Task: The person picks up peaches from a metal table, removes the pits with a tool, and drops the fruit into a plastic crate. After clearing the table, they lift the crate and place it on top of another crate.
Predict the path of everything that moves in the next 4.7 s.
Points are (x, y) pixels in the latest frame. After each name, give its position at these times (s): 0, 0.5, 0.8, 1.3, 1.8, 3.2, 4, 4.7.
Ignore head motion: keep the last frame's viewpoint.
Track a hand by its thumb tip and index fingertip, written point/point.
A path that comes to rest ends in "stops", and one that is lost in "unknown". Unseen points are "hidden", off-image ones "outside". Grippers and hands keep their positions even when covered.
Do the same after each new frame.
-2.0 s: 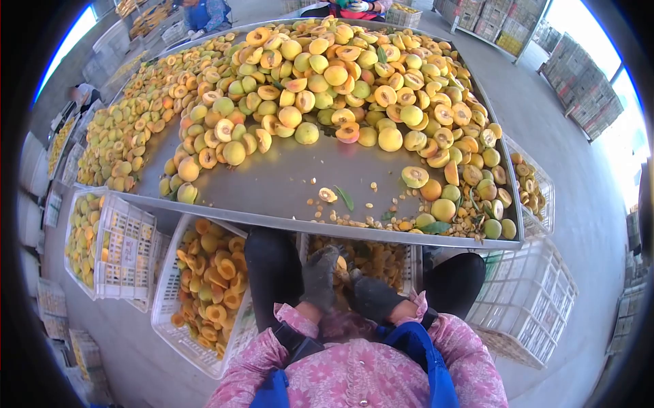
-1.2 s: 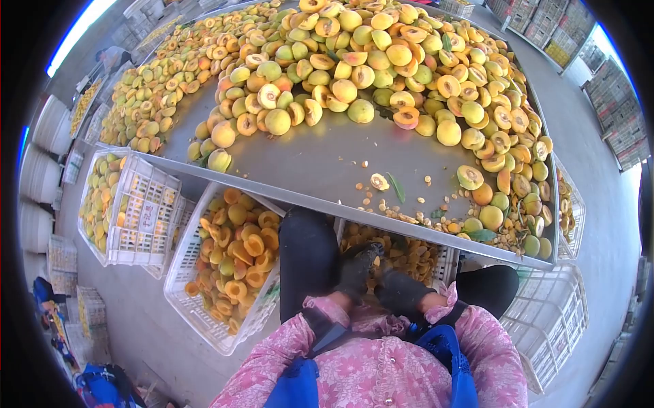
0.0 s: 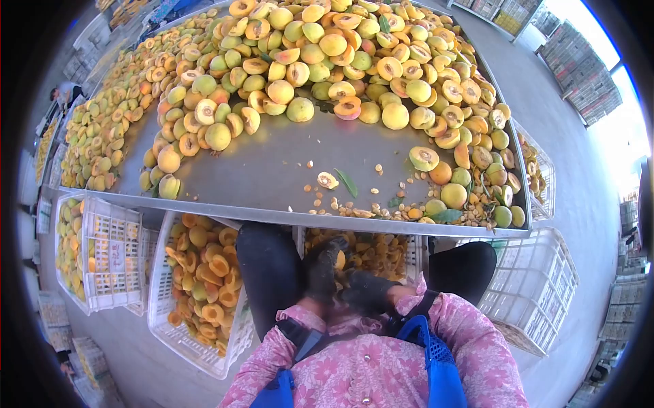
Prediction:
pitting knife: hidden hidden (352, 282) (380, 277) (314, 256) (211, 262) hidden hidden
yellow peach half: (339, 260) (334, 260) (328, 254) (231, 280) hidden hidden hidden hidden
left hand: (332, 248)/(340, 243) (325, 244)/(334, 238) (318, 239)/(325, 233) (224, 276)/(219, 256) (238, 262)/(226, 243) (197, 278)/(192, 273) (182, 344)/(185, 349) (175, 344)/(181, 347)
right hand: (339, 295)/(336, 289) (342, 297)/(344, 290) (356, 308)/(351, 304) (373, 291)/(377, 285) (309, 278)/(321, 276) (217, 284)/(214, 272) (190, 209)/(195, 188) (192, 231)/(201, 217)

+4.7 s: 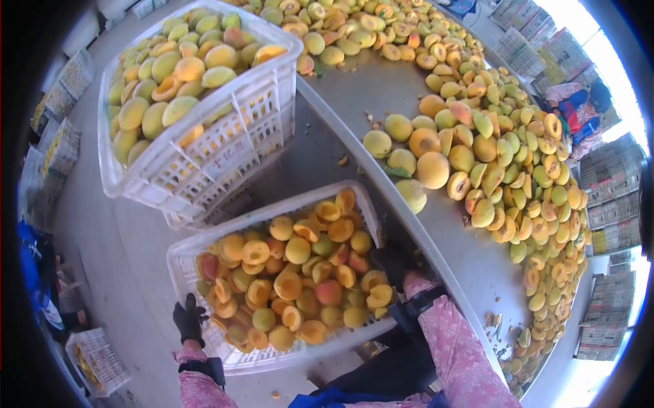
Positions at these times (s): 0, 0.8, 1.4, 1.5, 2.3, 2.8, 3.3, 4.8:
pitting knife: hidden hidden (491, 343) (491, 351) (506, 369) (511, 361) (513, 373) (495, 391)
bunch of yellow-green peach halves: (450, 155) (450, 155) (450, 155) (450, 155) (509, 269) (486, 263) (509, 286) (504, 292)
large orange peach half: (432, 169) (432, 169) (432, 169) (432, 169) (489, 310) (455, 297) (481, 307) (481, 307)
left hand: (189, 293)/(190, 297) (190, 291)/(190, 295) (338, 218)/(330, 185) (409, 148)/(399, 124) (539, 245)/(520, 235) (500, 203)/(489, 187) (527, 262)/(522, 247) (511, 388)/(512, 376)
right hand: (364, 243)/(374, 231) (368, 247)/(380, 232) (478, 360)/(475, 339) (477, 365)/(477, 348) (496, 375)/(493, 364) (505, 367)/(498, 359) (507, 379)/(503, 368) (486, 401)/(486, 397)

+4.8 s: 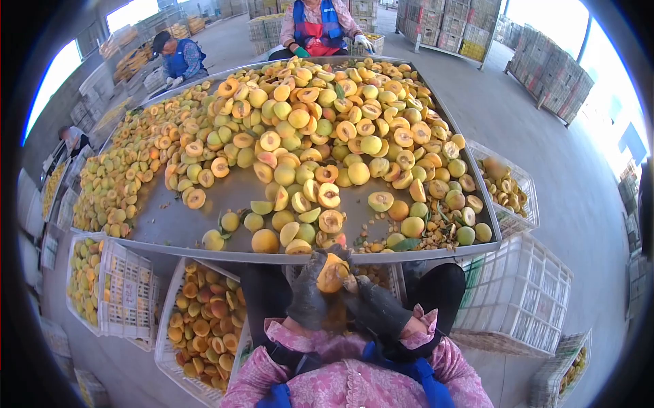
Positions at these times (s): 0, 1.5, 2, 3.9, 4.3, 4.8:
pitting knife: (348, 282) (342, 298) (332, 308) (318, 286) (324, 279) (338, 288)
yellow peach half: (332, 273) (329, 285) (328, 291) hidden hidden hidden
yellow-green peach half: (230, 221) (230, 221) (230, 221) (261, 250) (306, 274) (307, 276)
left hand: (335, 268)/(341, 254) (332, 276)/(336, 266) (332, 280)/(341, 272) (257, 235)/(272, 227) (308, 264)/(317, 248) (325, 281)/(319, 256)
right hand: (344, 298)/(350, 293) (339, 324)/(334, 313) (342, 337)/(325, 329) (314, 306)/(319, 305) (316, 299)/(320, 297) (333, 310)/(332, 302)

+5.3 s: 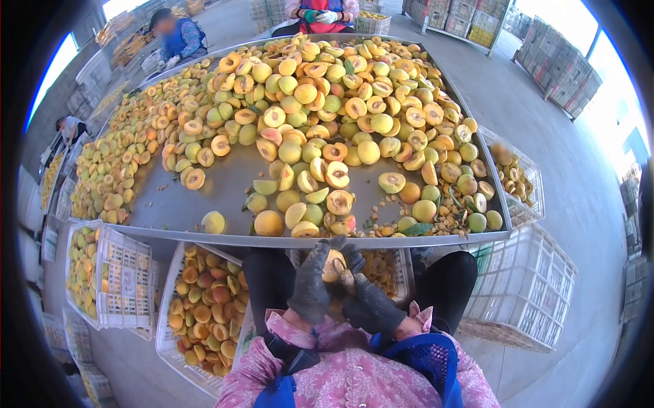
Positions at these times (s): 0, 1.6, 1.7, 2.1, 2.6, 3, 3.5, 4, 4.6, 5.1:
pitting knife: (343, 274) (366, 289) (368, 292) (359, 287) (340, 278) (357, 272) (347, 272) (340, 272) (327, 279) (322, 282)
yellow-green peach half: (332, 266) (301, 266) (260, 269) hidden hidden hidden hidden hidden hidden hidden
large yellow peach half: (213, 222) (213, 222) (213, 222) (213, 218) (256, 229) (322, 258) (330, 264) (334, 267) (322, 272) (319, 275)
left hand: (319, 249)/(342, 244) (297, 254)/(307, 246) (261, 261)/(260, 250) (213, 211)/(197, 206) (252, 231)/(259, 204) (332, 251)/(330, 227) (318, 248)/(332, 232) (340, 260)/(337, 243) (325, 265)/(324, 249) (318, 268)/(317, 258)
right hand: (340, 298)/(336, 275) (368, 314)/(363, 317) (367, 319)/(367, 311) (359, 308)/(358, 304) (340, 298)/(339, 291) (346, 294)/(348, 291) (340, 296)/(337, 288) (333, 299)/(330, 268) (326, 303)/(321, 288) (322, 308)/(320, 303)

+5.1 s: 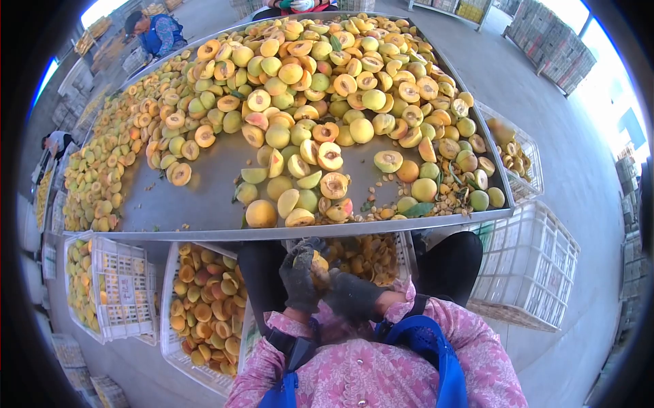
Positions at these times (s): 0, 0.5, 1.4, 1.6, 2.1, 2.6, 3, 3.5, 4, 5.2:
pitting knife: (322, 272) (323, 277) (359, 269) (363, 269) (369, 268) (340, 262) (339, 260) (336, 261) (336, 274) (359, 279)
large yellow peach half: (318, 265) (319, 266) (316, 266) (243, 272) hidden hidden hidden hidden hidden hidden
yellow-orange peach half: (287, 202) (287, 202) (287, 202) (287, 202) (289, 192) (319, 243) (324, 251) (332, 252) (334, 259) hidden
left hand: (316, 258)/(314, 247) (316, 259)/(319, 249) (310, 258)/(310, 245) (239, 257)/(241, 244) (295, 191)/(289, 183) (327, 254)/(314, 226) (339, 246)/(340, 228) (315, 232)/(335, 226) (322, 242)/(342, 240) (257, 218)/(236, 210)
right hand: (323, 299)/(321, 294) (325, 298)/(327, 294) (357, 291)/(352, 287) (368, 303)/(358, 294) (368, 297)/(360, 287) (336, 287)/(336, 281) (331, 285)/(329, 267) (331, 284)/(326, 268) (334, 297)/(327, 284) (368, 296)/(368, 290)

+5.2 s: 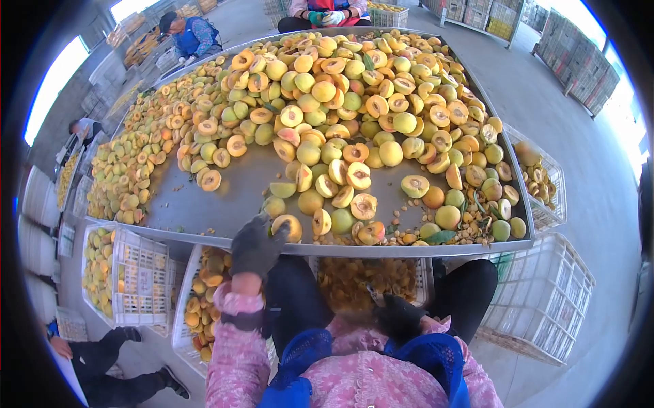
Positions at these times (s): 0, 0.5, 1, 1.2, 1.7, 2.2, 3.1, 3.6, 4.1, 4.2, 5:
pitting knife: (376, 298) (371, 288) (365, 281) (373, 272) (371, 264) (377, 269) (355, 282) (351, 291) (347, 293) stops
large orange peach half: (286, 228) (291, 239) (326, 263) (337, 265) (347, 274) (345, 277) (345, 278) stops
left hand: (282, 233)/(263, 222) (314, 249)/(308, 229) (344, 269)/(343, 254) (333, 263)/(335, 234) (355, 271)/(360, 254) (339, 269)/(344, 251) (334, 267)/(345, 250) (348, 280)/(347, 261) (345, 278)/(339, 262) (349, 284)/(342, 266) (335, 273)/(343, 261)
right hand: (383, 316)/(384, 309) (366, 311)/(366, 300) (355, 305)/(354, 301) (356, 304)/(355, 287) (358, 280)/(355, 279) (363, 288)/(363, 277) (349, 310)/(346, 299) (346, 319)/(342, 304) (345, 320)/(340, 307) (345, 321)/(343, 312) (350, 314)/(339, 313)

